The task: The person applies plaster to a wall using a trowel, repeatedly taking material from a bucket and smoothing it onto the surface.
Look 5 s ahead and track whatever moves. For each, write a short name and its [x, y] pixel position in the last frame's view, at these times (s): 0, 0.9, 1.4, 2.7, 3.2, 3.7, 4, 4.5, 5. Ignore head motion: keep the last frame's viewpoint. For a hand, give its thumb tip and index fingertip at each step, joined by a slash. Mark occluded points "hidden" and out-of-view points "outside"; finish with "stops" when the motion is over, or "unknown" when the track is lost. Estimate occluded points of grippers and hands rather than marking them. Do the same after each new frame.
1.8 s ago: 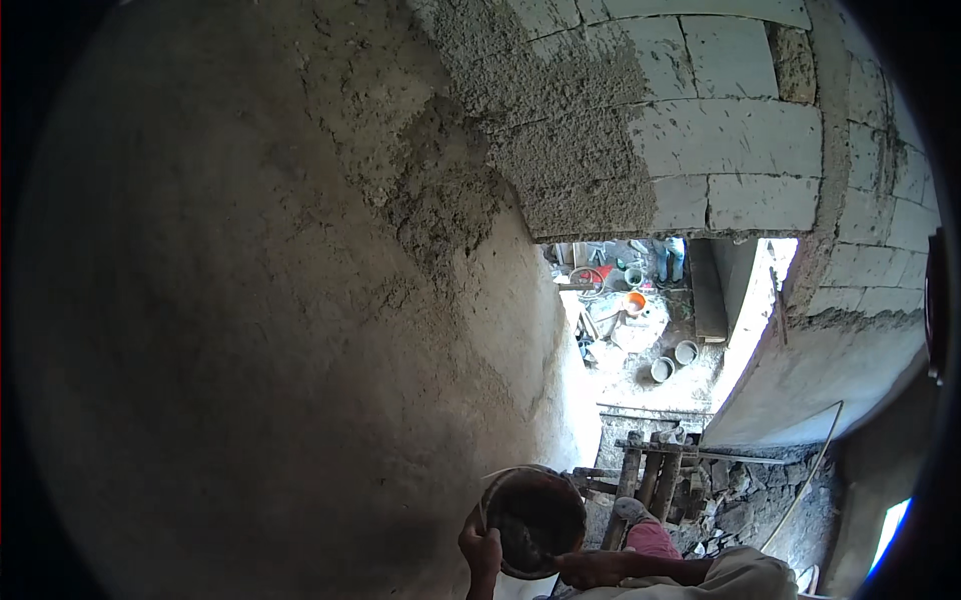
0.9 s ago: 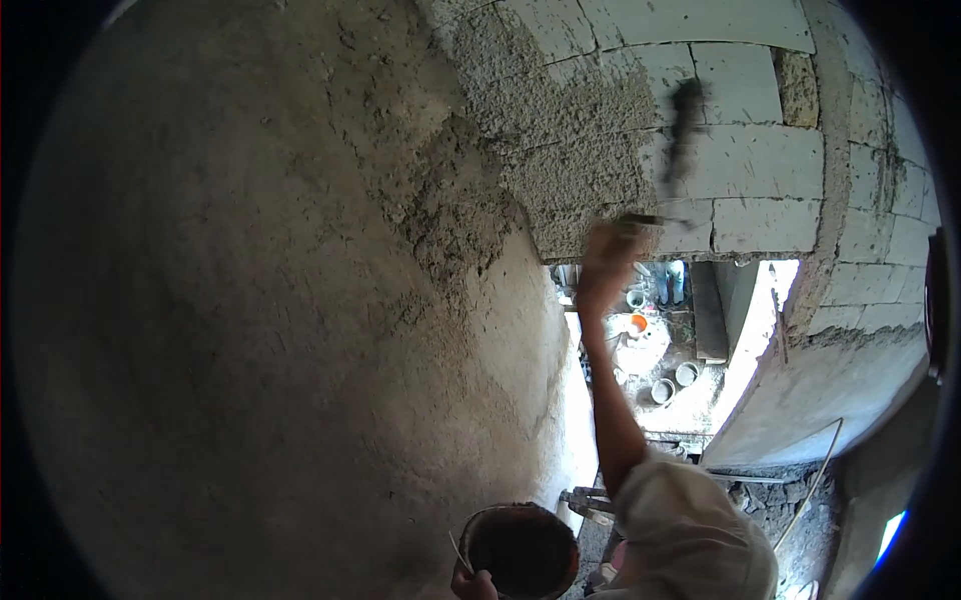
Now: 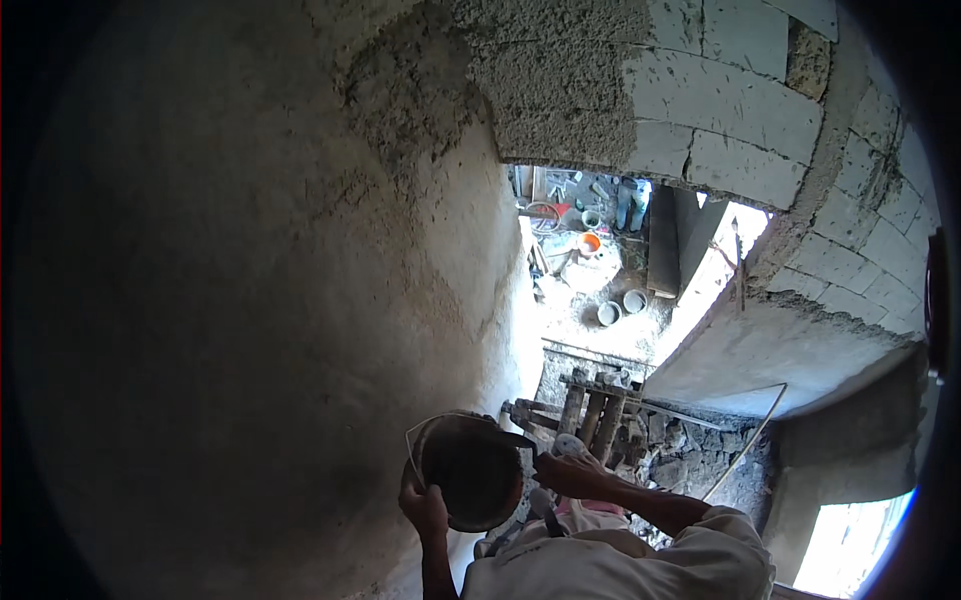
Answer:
small mortar-stained bucket with wire handle: [467, 472] [505, 445] [503, 452] [505, 371] [476, 432] outside outside [661, 565] outside
pointed trowel with wooden handle: [514, 441] [550, 414] [505, 486] [379, 75] [523, 335] [490, 471] [433, 528] outside outside
left hand: [431, 489]/[420, 468] [463, 455]/[461, 424] [464, 459]/[462, 429] [474, 397]/[457, 381] [471, 470]/[450, 465] outside outside [681, 575]/[687, 574] [677, 595]/[681, 593]
right hand: [535, 480]/[544, 472] [572, 452]/[569, 433] [523, 497]/[524, 511] [410, 124]/[415, 112] [559, 376]/[549, 366] [535, 454]/[511, 453] [468, 506]/[446, 508] outside outside

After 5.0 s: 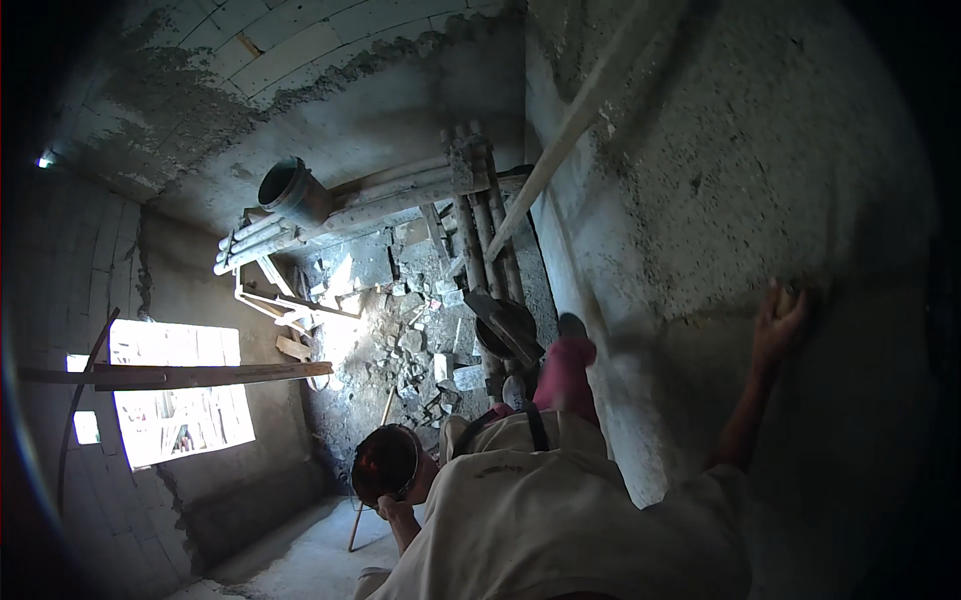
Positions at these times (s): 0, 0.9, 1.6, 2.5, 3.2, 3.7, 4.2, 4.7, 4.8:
small mortar-stained bucket with wire handle: [392, 468] [350, 331] [338, 243] [296, 150] [293, 184] [337, 172] [329, 179] [305, 153] [306, 153]
pointed trowel with wooden handle: [769, 262] [516, 68] outside outside [379, 23] [329, 53] [312, 73] [287, 115] [290, 116]
left hand: [385, 486]/[381, 484] [329, 341]/[326, 342] [323, 258]/[322, 259] [282, 156]/[282, 159] [293, 189]/[293, 190] [345, 173]/[346, 175] [341, 166]/[348, 185] [318, 145]/[318, 164] [318, 143]/[318, 163]
right hand: [773, 284]/[798, 280] [510, 107]/[520, 92] [465, 30]/[477, 20] outside [384, 23]/[389, 19] [349, 37]/[342, 42] [330, 56]/[325, 62] [294, 92]/[287, 110] [297, 96]/[290, 114]

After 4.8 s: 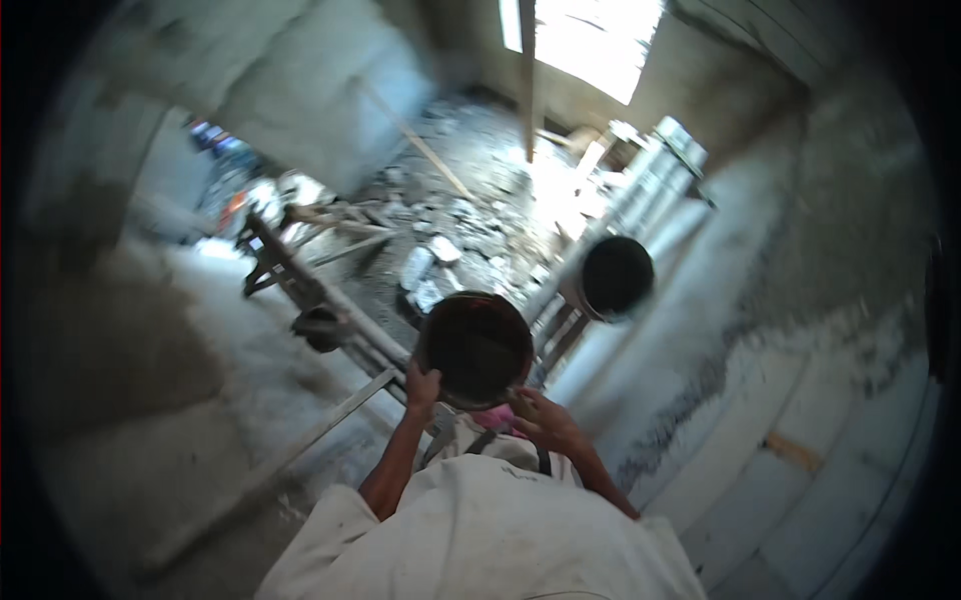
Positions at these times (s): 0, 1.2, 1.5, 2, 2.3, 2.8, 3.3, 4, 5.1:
small mortar-stained bucket with wire handle: [473, 349] [529, 313] [534, 294] [538, 290] [530, 290] [563, 288] [586, 288] [602, 286] [603, 280]
pointed trowel with wooden handle: [508, 387] [545, 330] [555, 319] [555, 311] [547, 307] [576, 309] [601, 309] [629, 290] [632, 259]
left hand: [439, 373]/[428, 350] [505, 319]/[496, 307] [513, 307]/[506, 293] [511, 303]/[502, 289] [506, 297]/[497, 288] [534, 296]/[529, 284] [555, 294]/[550, 283] [577, 292]/[576, 277] [578, 281]/[574, 268]
right hand: [515, 425]/[521, 391] [613, 277]/[594, 285] [575, 263]/[562, 294] [626, 269]/[608, 276] [615, 286]/[606, 291] [586, 274]/[580, 279] [606, 329]/[619, 309] [642, 315]/[641, 300] [650, 283]/[645, 262]

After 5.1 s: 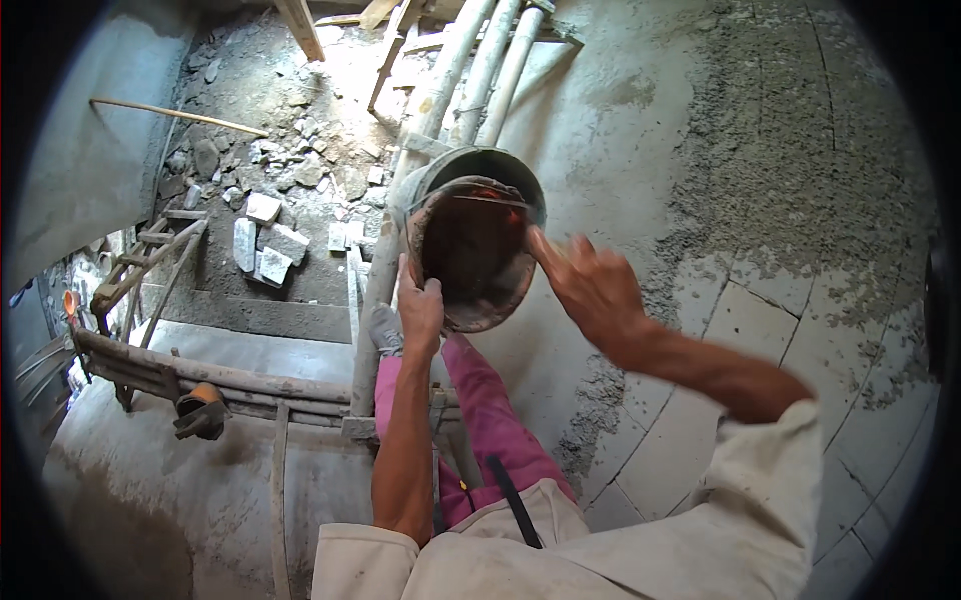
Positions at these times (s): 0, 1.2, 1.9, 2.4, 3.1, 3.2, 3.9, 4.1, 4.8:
pointed trowel with wooden handle: [518, 232] [468, 288] [515, 292] [521, 276] [470, 265] [503, 264] [524, 236] [472, 262] [494, 290]
left hand: [431, 282]/[414, 252] [432, 268]/[417, 248] [436, 258]/[428, 242] [434, 249]/[428, 236] [418, 242]/[410, 223] [417, 245]/[409, 226] [425, 250]/[416, 230] [431, 250]/[422, 233] [442, 249]/[434, 235]
right hand: [567, 273]/[546, 233] [491, 329]/[473, 314] [555, 315]/[539, 291] [554, 299]/[530, 273] [484, 307]/[479, 274] [524, 308]/[523, 267] [545, 263]/[530, 239] [502, 309]/[484, 284] [513, 330]/[508, 316]

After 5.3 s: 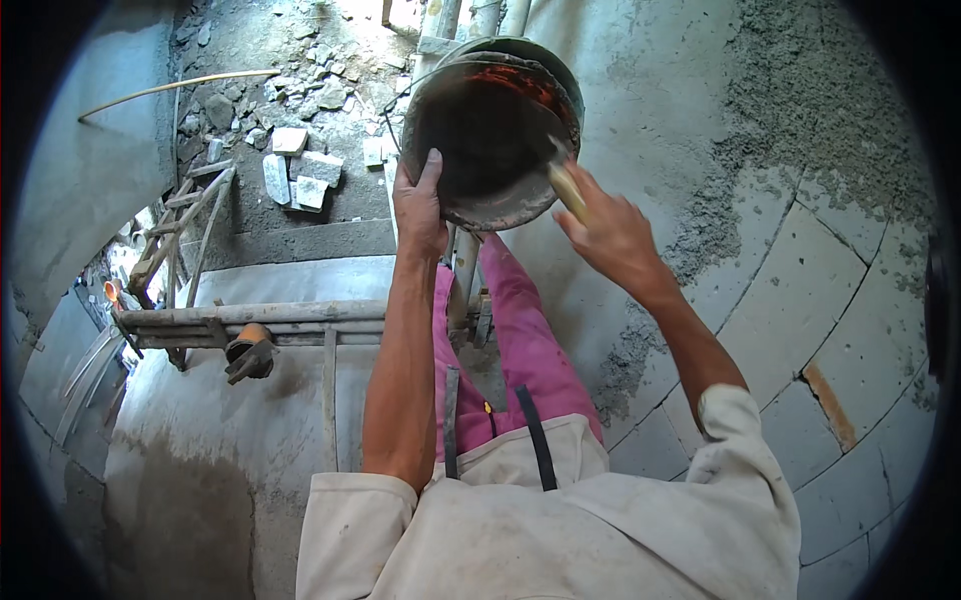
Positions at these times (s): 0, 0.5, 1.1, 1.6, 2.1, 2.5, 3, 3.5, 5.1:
small mortar-stained bucket with wire handle: [488, 142] [498, 139] [503, 136] [451, 169] [352, 377] [389, 440] [368, 514] [260, 448] [194, 410]
pointed trowel with wooden handle: [553, 153] [526, 150] [549, 134] [785, 143] [379, 373] [349, 490] [265, 535] [123, 521] [168, 431]
left hand: [436, 152]/[428, 137] [450, 146]/[437, 128] [459, 141]/[452, 129] [416, 230]/[395, 211] [392, 433]/[384, 422] [432, 472]/[427, 457] [402, 517]/[404, 493] [466, 485]/[466, 459] unknown
right hand: [563, 212]/[564, 180] [557, 188]/[537, 167] [591, 175]/[570, 151] [752, 324]/[804, 265] [473, 434]/[463, 403] [399, 502]/[391, 493] [344, 541]/[346, 524] [213, 502]/[214, 466] [181, 425]/[184, 415]

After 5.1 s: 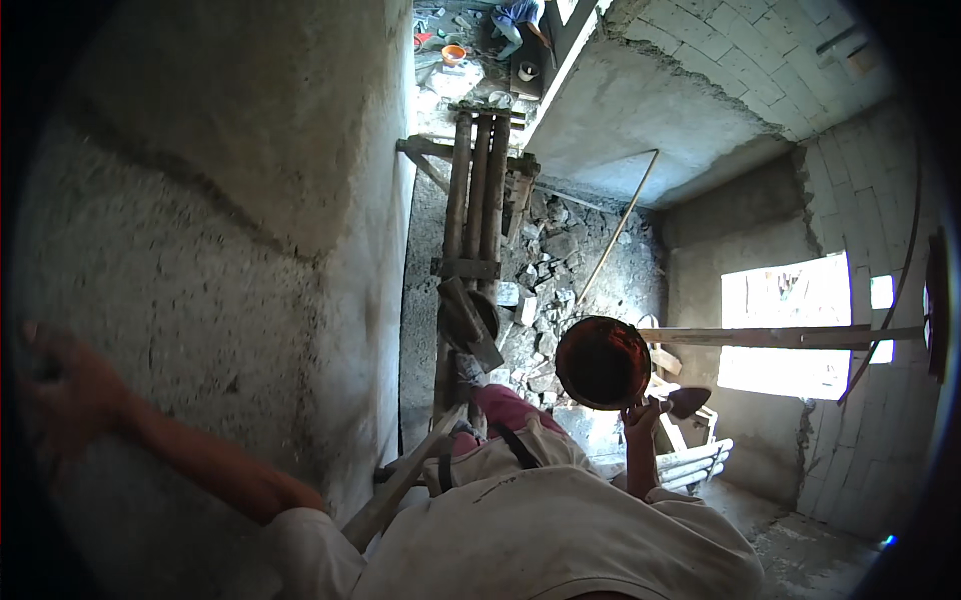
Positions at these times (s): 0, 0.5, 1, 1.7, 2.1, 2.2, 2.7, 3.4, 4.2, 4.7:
small mortar-stained bucket with wire handle: [604, 363] [600, 377] [581, 378] [597, 141] [544, 56] [525, 36] [452, 5] outside [436, 9] [452, 7]
pointed trowel with wooden handle: [677, 403] [673, 404] [646, 402] [674, 163] [614, 40] [589, 18] outside [497, 8] [456, 39] [463, 27]
right hand: [652, 393]/[646, 392] [645, 400]/[637, 402] [622, 392]/[614, 391] [649, 164]/[644, 168] [589, 51]/[582, 58] [572, 31]/[565, 38] outside [518, 26]/[520, 27] [486, 39]/[471, 43] [496, 30]/[480, 31]

